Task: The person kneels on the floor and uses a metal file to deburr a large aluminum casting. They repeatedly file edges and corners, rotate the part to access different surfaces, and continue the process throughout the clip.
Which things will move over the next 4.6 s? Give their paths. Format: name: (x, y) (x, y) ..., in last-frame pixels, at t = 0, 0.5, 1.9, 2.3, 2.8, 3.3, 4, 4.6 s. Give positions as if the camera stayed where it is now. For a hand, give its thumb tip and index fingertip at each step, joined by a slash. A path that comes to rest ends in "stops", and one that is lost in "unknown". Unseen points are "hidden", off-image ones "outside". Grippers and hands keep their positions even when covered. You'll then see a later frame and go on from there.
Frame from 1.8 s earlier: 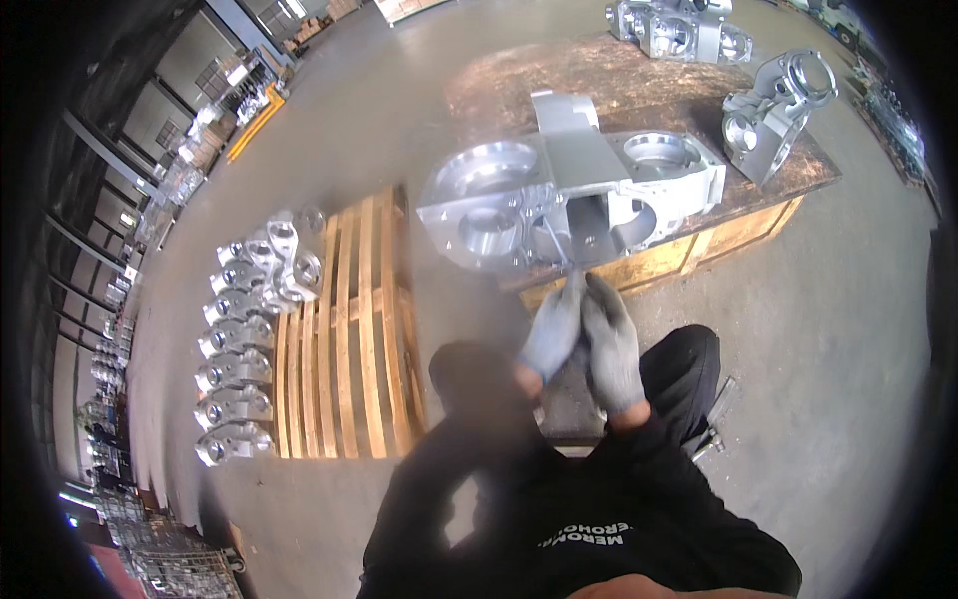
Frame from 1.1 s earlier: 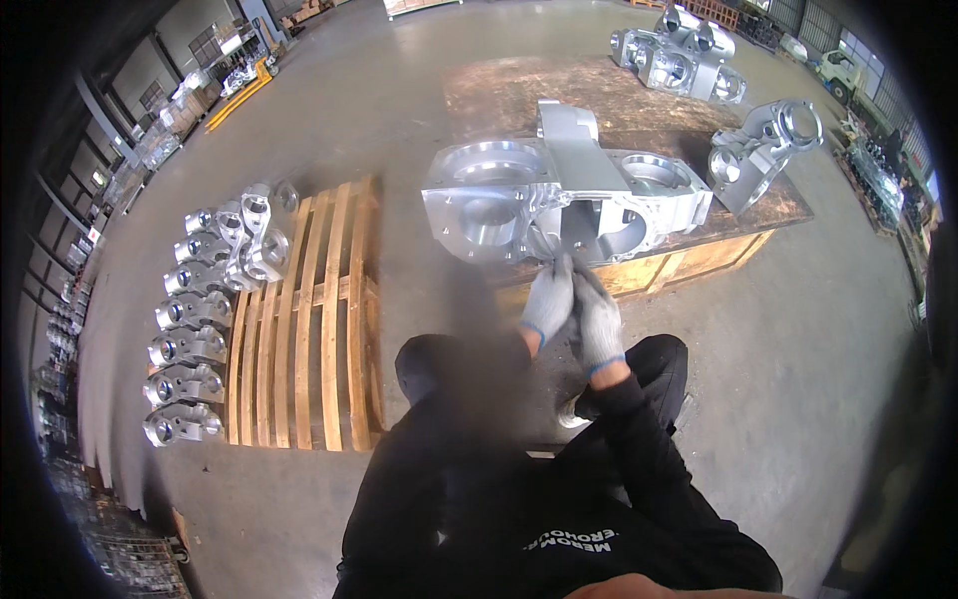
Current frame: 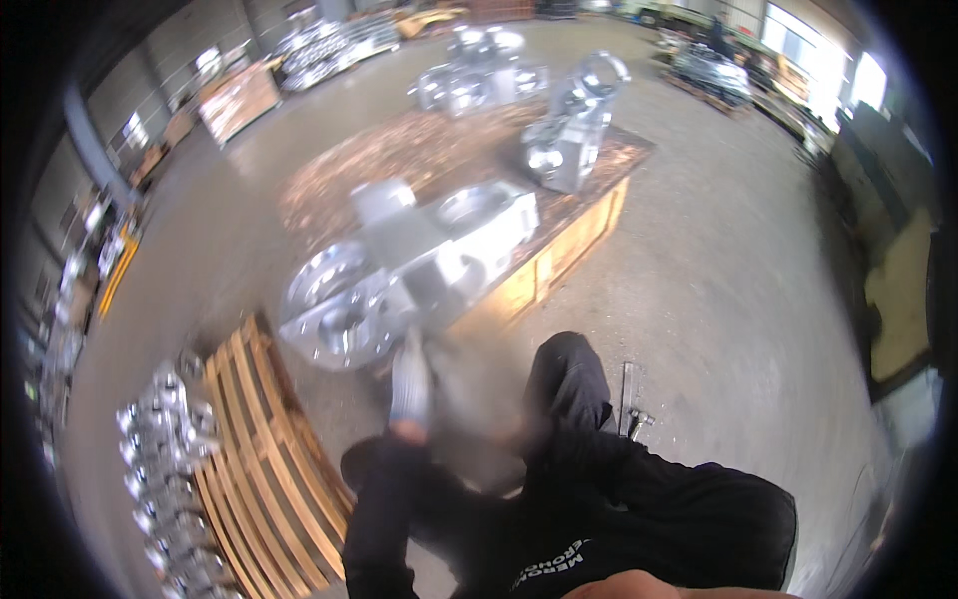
metal file: (407, 317) (401, 325) (408, 329) (417, 333) (396, 324) (407, 336) (424, 344) (606, 260)
left hand: (409, 332)/(431, 337) (409, 334)/(430, 338) (313, 284)/(308, 302) (315, 274)/(311, 299) (306, 278)/(306, 304) (310, 277)/(309, 299) (317, 278)/(313, 291) (322, 274)/(319, 293)
right hand: (427, 354)/(416, 337) (430, 355)/(421, 342) (429, 342)/(411, 325) (434, 349)/(419, 332) (422, 341)/(407, 333) (422, 329)/(409, 337) (444, 366)/(429, 359) (580, 307)/(579, 302)

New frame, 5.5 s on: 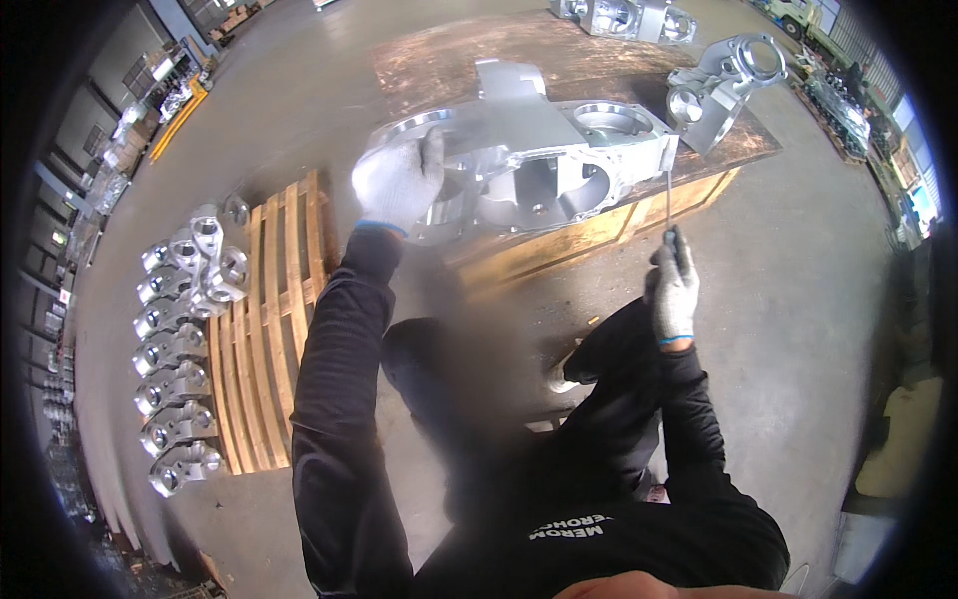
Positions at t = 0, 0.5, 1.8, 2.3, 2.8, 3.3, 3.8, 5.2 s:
large aluminum casting: (521, 159) (516, 163) (488, 177) (528, 158) (522, 155) (521, 152) (524, 159) (545, 165)
metal file: (669, 213) (705, 373) (663, 380) hidden hidden hidden hidden hidden
blue-handled deburring tool: hidden hidden hidden (719, 284) (643, 181) (601, 192) (555, 220) (550, 219)
left hand: (433, 134)/(416, 146) (377, 230)/(359, 210) (339, 173)/(349, 167) (428, 170)/(416, 162) (444, 164)/(421, 160) (477, 155)/(460, 162) (467, 167)/(453, 185) (459, 203)/(474, 199)
right hand: (663, 251)/(667, 232) (698, 383)/(698, 377) (613, 421)/(627, 424) (708, 281)/(718, 271) (632, 177)/(662, 154) (591, 205)/(595, 180) (552, 237)/(557, 208) (543, 237)/(540, 230)

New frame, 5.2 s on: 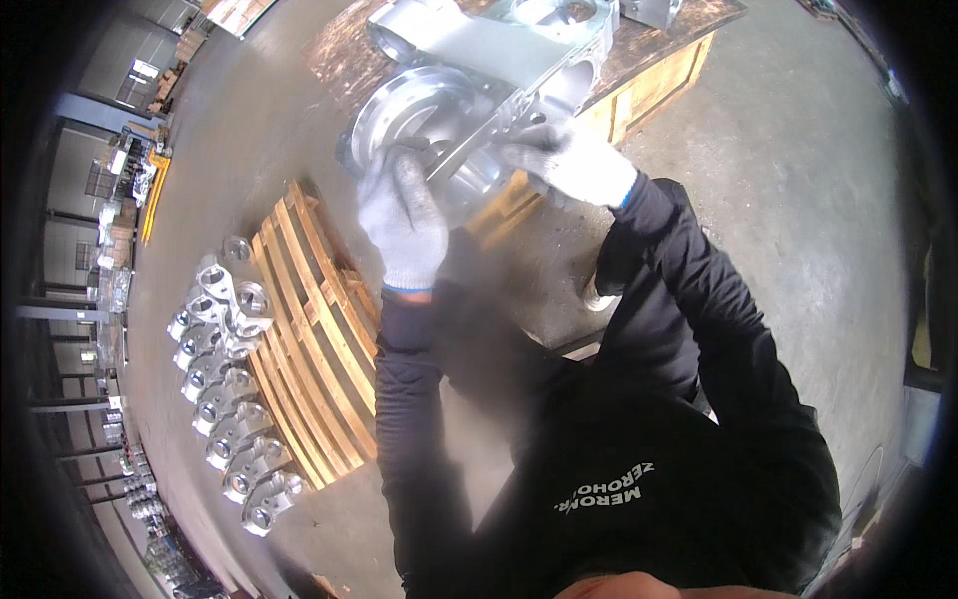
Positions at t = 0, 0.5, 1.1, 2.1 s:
large aluminum casting: (482, 87) (487, 81) (458, 80) (466, 92)
blue-handled deburring tool: (516, 139) (493, 206) (463, 11) (474, 74)
left hand: (407, 158)/(424, 149) (425, 147)/(425, 150) (395, 108)/(379, 103) (436, 148)/(417, 150)
right hand: (514, 160)/(511, 154) (492, 211)/(488, 199) (455, 12)/(465, 8) (478, 78)/(490, 63)

